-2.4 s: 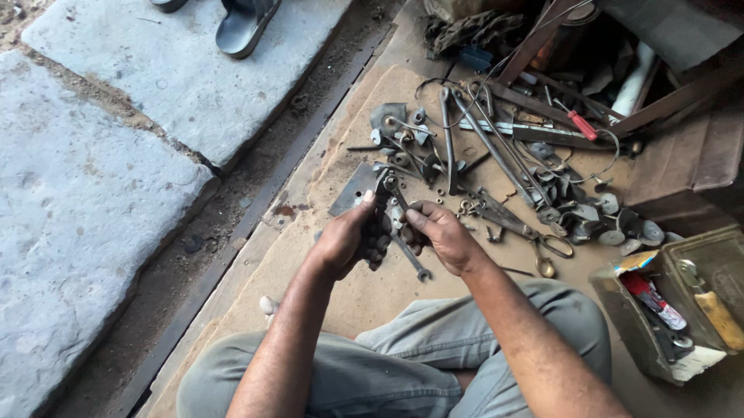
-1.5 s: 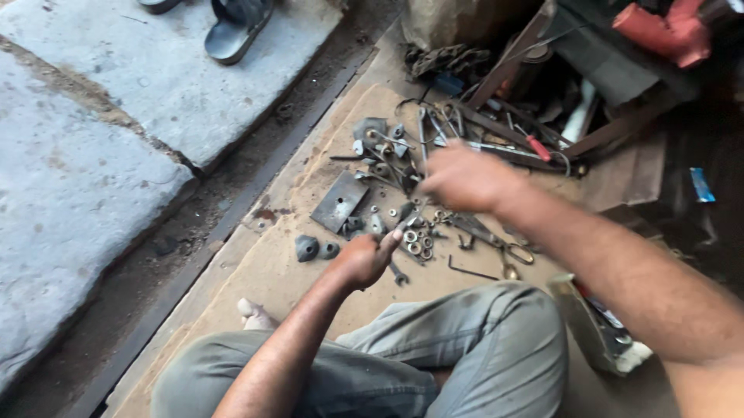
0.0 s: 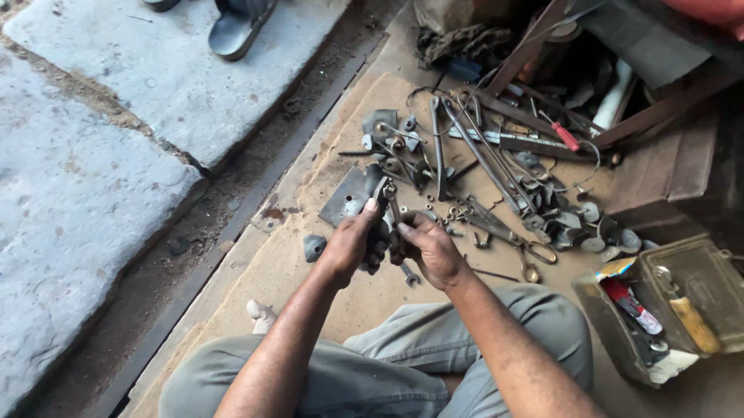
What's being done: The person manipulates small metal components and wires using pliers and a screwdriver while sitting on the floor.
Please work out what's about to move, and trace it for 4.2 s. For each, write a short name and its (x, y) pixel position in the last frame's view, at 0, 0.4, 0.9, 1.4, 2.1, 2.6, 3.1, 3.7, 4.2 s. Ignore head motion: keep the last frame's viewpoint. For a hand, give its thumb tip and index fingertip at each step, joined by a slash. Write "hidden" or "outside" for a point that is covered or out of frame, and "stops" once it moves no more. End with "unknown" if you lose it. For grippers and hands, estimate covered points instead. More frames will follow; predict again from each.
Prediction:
metal combination pliers: (379, 195) (380, 196) (384, 207) (402, 226) (381, 210) (387, 216) stops
small steel spanner: (394, 209) (392, 214) (421, 212) (437, 206) (420, 197) (423, 204) (417, 205) stops
bolt with dark washer and nut: (381, 180) (381, 184) (393, 197) (415, 217) (392, 199) (398, 205) stops
left hand: (372, 202)/(384, 239) (373, 206)/(385, 238) (377, 212)/(381, 252) (399, 233)/(386, 265) (386, 236)/(377, 228) (386, 236)/(378, 221) (385, 239)/(375, 243) (388, 240)/(380, 227) (391, 241)/(387, 247)
right hand: (403, 225)/(394, 225) (402, 227)/(388, 231) (421, 221)/(409, 217) (453, 211)/(441, 203) (419, 211)/(416, 220) (409, 213)/(406, 216) (406, 216)/(406, 221) (407, 214)/(406, 222) (409, 212)/(411, 216)

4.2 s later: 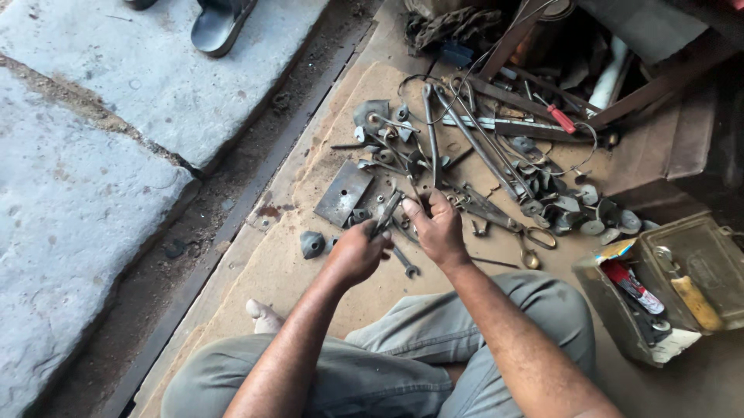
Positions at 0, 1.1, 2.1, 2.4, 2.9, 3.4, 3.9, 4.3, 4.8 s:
metal combination pliers: (387, 211) (346, 190) (345, 191) (348, 193) (347, 194) (344, 195) (338, 194) (340, 191) (356, 226)
small steel spanner: (415, 193) (418, 193) (404, 208) (398, 218) (397, 214) (406, 208) (406, 200) (405, 198) (412, 194)
bolt with dark washer and nut: (396, 195) (387, 207) (379, 216) (381, 215) (382, 218) (381, 215) (382, 216) (381, 215) (380, 207)
left hand: (390, 232)/(387, 238) (367, 208)/(365, 203) (370, 209)/(364, 205) (371, 210)/(368, 208) (372, 211)/(368, 206) (370, 211)/(367, 207) (368, 210)/(361, 205) (369, 207)/(365, 204) (370, 237)/(353, 225)
right hand: (407, 202)/(410, 206) (411, 201)/(407, 217) (391, 225)/(386, 214) (390, 228)/(393, 219) (397, 227)/(392, 211) (396, 225)/(391, 212) (400, 217)/(393, 210) (401, 211)/(397, 212) (405, 207)/(401, 208)

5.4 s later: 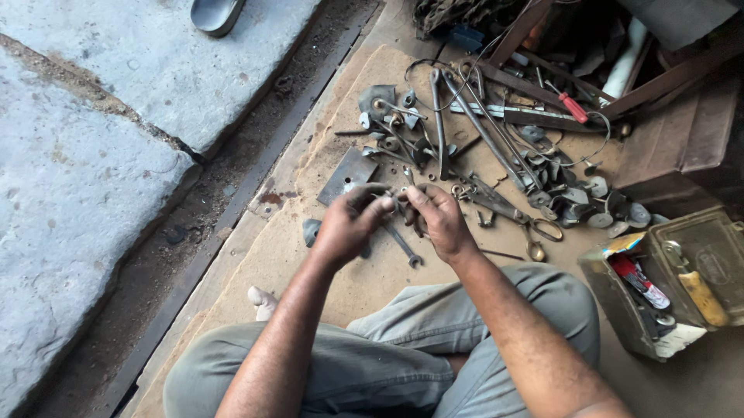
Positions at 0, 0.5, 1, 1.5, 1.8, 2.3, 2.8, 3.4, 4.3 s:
metal combination pliers: (361, 217) (364, 220) (375, 219) (377, 216) (408, 218) (433, 209) (412, 223) (402, 215) (379, 233)
small steel spanner: (410, 181) (419, 243) (422, 230) stops
bolt with dark washer and nut: (393, 197) (357, 160) (333, 170) (326, 173) (345, 184) (353, 221) (357, 227) (370, 216) (356, 218)
left hand: (389, 203)/(388, 191) (343, 158)/(362, 162) (316, 148)/(338, 158) (309, 150)/(341, 151) (335, 156)/(345, 164) (341, 202)/(362, 214) (355, 210)/(356, 216) (375, 222)/(368, 200) (362, 233)/(351, 211)
right hand: (413, 193)/(406, 204) (405, 226)/(413, 223) (357, 249)/(361, 261) (369, 233)/(369, 243) (417, 239)/(410, 239) (427, 251)/(414, 242) (410, 245)/(399, 245) (403, 241)/(394, 241) (388, 267)/(389, 258)

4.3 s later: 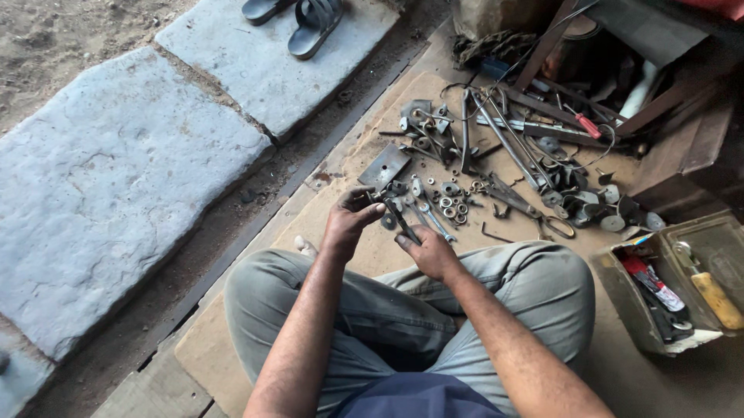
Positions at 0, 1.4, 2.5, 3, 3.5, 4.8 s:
metal combination pliers: (395, 214) (402, 218) (407, 235) (394, 239) stops
small steel spanner: (436, 222) (436, 222) (436, 222) (434, 208) (424, 206) (394, 192)
left hand: (379, 206)/(374, 190) (382, 204)/(377, 186) (368, 202)/(372, 193) (372, 197)/(378, 193) (371, 195)/(378, 185) (377, 189)/(383, 211)
right hand: (399, 239)/(402, 236) (401, 236)/(405, 230) (408, 250)/(415, 252) (446, 215)/(444, 214) (427, 211)/(428, 206) (404, 191)/(402, 184)

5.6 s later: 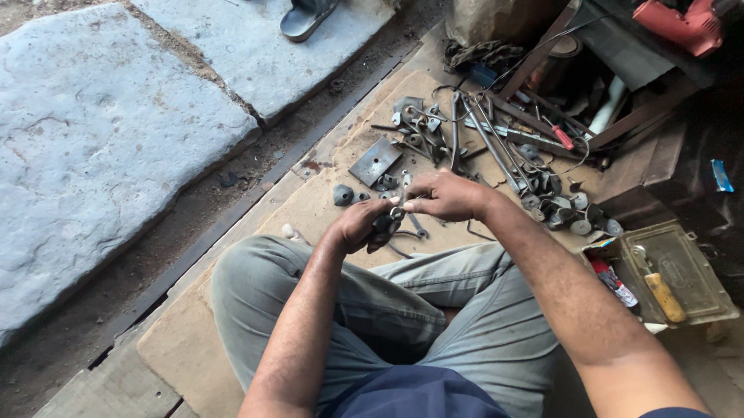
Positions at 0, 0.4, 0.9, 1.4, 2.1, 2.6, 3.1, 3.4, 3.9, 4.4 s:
small steel spanner: (402, 200) (405, 205) (400, 210) (399, 219) (409, 208) (401, 210) (397, 215) (396, 217) (395, 224) (395, 207)
bolt with dark washer and nut: (387, 219) (387, 221) (384, 216) (379, 206) (374, 208) (386, 216) (385, 219) (381, 205) (370, 202) (384, 211)
left hand: (394, 198)/(393, 224) (393, 200)/(394, 221) (384, 189)/(384, 215) (375, 182)/(375, 212) (363, 170)/(376, 202) (385, 181)/(394, 216) (388, 183)/(391, 214) (373, 177)/(376, 211) (358, 170)/(364, 206) (377, 179)/(382, 212)
right hand: (407, 210)/(406, 201) (406, 214)/(409, 211) (400, 214)/(408, 219) (392, 216)/(385, 223) (409, 220)/(402, 222) (406, 210)/(408, 204) (403, 215)/(406, 212) (395, 220)/(391, 231) (398, 229)/(392, 234) (401, 208)/(406, 201)

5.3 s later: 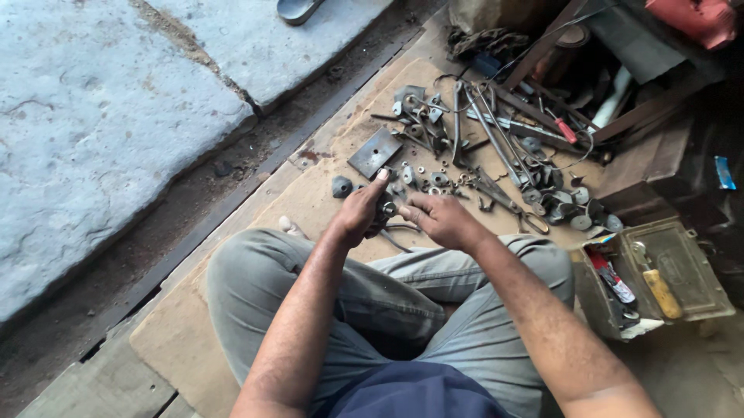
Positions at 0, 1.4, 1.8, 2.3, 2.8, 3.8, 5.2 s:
small steel spanner: (396, 208) hidden (391, 216) (497, 189) (447, 129) (401, 216) (404, 190)
bolt with dark washer and nut: (385, 209) (389, 200) (378, 197) (385, 139) (406, 140) (383, 149) (395, 143)
left hand: (383, 173)/(386, 205) (378, 175)/(380, 208) (366, 169)/(370, 201) (374, 97)/(391, 136) (399, 111)/(412, 140) (379, 149)/(380, 134) (389, 143)/(400, 142)
right hand: (404, 212)/(409, 212) (404, 199)/(402, 211) (400, 231)/(408, 247) (456, 192)/(444, 175) (422, 131)/(415, 126) (412, 212)/(412, 214) (442, 123)/(443, 116)

